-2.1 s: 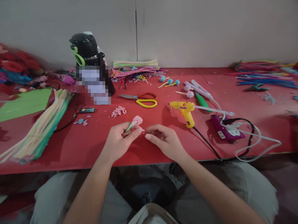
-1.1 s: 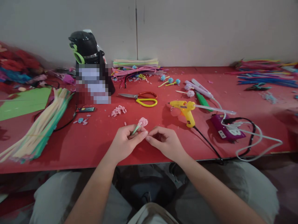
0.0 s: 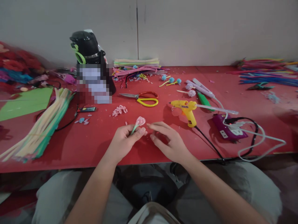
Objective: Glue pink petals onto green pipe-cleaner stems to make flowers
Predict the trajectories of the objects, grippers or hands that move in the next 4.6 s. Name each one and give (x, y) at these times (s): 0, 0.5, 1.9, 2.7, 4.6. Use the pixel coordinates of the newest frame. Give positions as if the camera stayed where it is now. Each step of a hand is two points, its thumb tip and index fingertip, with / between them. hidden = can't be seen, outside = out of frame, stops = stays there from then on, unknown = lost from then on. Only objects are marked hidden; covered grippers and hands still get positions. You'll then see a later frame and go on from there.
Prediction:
pink flower on green stem: (139, 123) (141, 125) (147, 128) (148, 129) (142, 126)
left hand: (145, 129)/(142, 137) (148, 132)/(142, 140) (145, 133)/(142, 142) (145, 131)/(147, 142) (140, 129)/(139, 136)
right hand: (152, 135)/(148, 133) (149, 135)/(151, 137) (152, 131)/(151, 133) (155, 130)/(155, 126) (191, 119)/(200, 125)

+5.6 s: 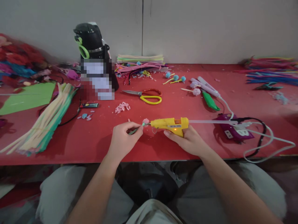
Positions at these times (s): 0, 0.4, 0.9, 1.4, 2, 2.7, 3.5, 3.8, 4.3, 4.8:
pink flower on green stem: (144, 124) (143, 123) (137, 119) (117, 105) (120, 106) (145, 116) (147, 121) (147, 121) (151, 122) (152, 121)
yellow hot glue gun: (173, 126) (173, 126) (182, 117) (186, 111) (190, 107) stops
small pink petal: hidden hidden hidden hidden hidden (149, 121) (151, 126) (152, 129) (154, 127) (156, 126)
left hand: (143, 128)/(142, 132) (142, 127)/(142, 132) (134, 122)/(133, 127) (119, 110)/(116, 113) (123, 109)/(119, 114) (148, 119)/(142, 127) (150, 123)/(146, 133) (153, 126)/(147, 133) (154, 125)/(150, 132) (155, 126)/(152, 133)
right hand: (166, 132)/(160, 130) (165, 131)/(159, 127) (176, 122)/(175, 122) (181, 116)/(191, 122) (185, 115)/(194, 121) (149, 121)/(147, 123) (153, 127)/(148, 130) (152, 132)/(152, 134) (155, 128)/(155, 131) (157, 127)/(157, 132)

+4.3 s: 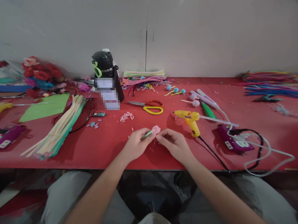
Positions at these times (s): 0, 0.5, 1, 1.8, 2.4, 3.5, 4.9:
yellow hot glue gun: (190, 119) (190, 119) (190, 119) (190, 119) (190, 119) (190, 119) (174, 129)
small pink petal: (156, 136) (158, 135) (166, 131) (160, 131) hidden hidden hidden
left hand: (156, 134)/(152, 140) (157, 135)/(155, 141) (151, 131)/(150, 134) (153, 135)/(152, 139) (154, 136)/(153, 140) (153, 137)/(152, 143) (147, 131)/(148, 133)
right hand: (157, 137)/(158, 139) (159, 136)/(159, 140) (166, 131)/(168, 134) (160, 131)/(160, 134) (160, 131)/(160, 134) (158, 133)/(159, 132) (170, 136)/(168, 139)

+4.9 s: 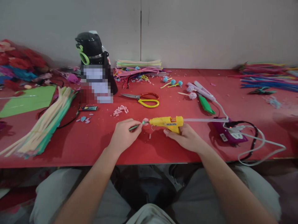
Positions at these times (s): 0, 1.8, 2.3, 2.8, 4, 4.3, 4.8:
pink flower on green stem: (143, 123) (110, 109) (113, 110) (109, 107) (144, 122) stops
yellow hot glue gun: (170, 123) (187, 112) stops
left hand: (141, 125)/(142, 128) (111, 112)/(108, 119) (115, 114)/(112, 117) (113, 111)/(110, 118) (149, 130)/(146, 132) (150, 131)/(146, 135) (148, 129)/(145, 135)
right hand: (165, 130)/(163, 133) (197, 121)/(201, 121) unknown

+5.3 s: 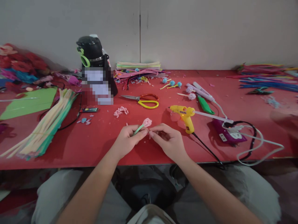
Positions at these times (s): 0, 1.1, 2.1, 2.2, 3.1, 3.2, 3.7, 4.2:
pink flower on green stem: (145, 124) (148, 127) (149, 129) (150, 129) (150, 130) stops
right hand: (150, 133)/(150, 132) (152, 133)/(153, 140) (158, 128)/(158, 132) (157, 128)/(156, 132) (153, 128)/(156, 133) (154, 128)/(158, 131) (152, 131)/(153, 129) (152, 131)/(153, 129)

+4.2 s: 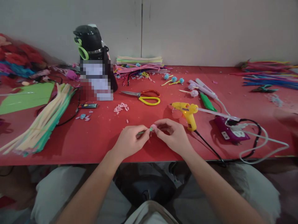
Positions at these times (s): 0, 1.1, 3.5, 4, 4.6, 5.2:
pink flower on green stem: (152, 128) (117, 109) (143, 124) (137, 115) (133, 112) (146, 118)
yellow hot glue gun: (188, 112) (186, 111) (171, 128) (188, 111) (185, 113) (185, 113)
small pink petal: hidden hidden hidden hidden (141, 120) (152, 126)
left hand: (149, 132)/(147, 139) (119, 113)/(116, 116) (134, 125)/(135, 122) (139, 121)/(136, 124) (141, 120)/(136, 123) (148, 121)/(149, 128)
right hand: (153, 128)/(154, 126) (186, 120)/(195, 129) (162, 134)/(156, 130) (178, 117)/(185, 119) (179, 141)/(185, 143) (155, 125)/(154, 126)

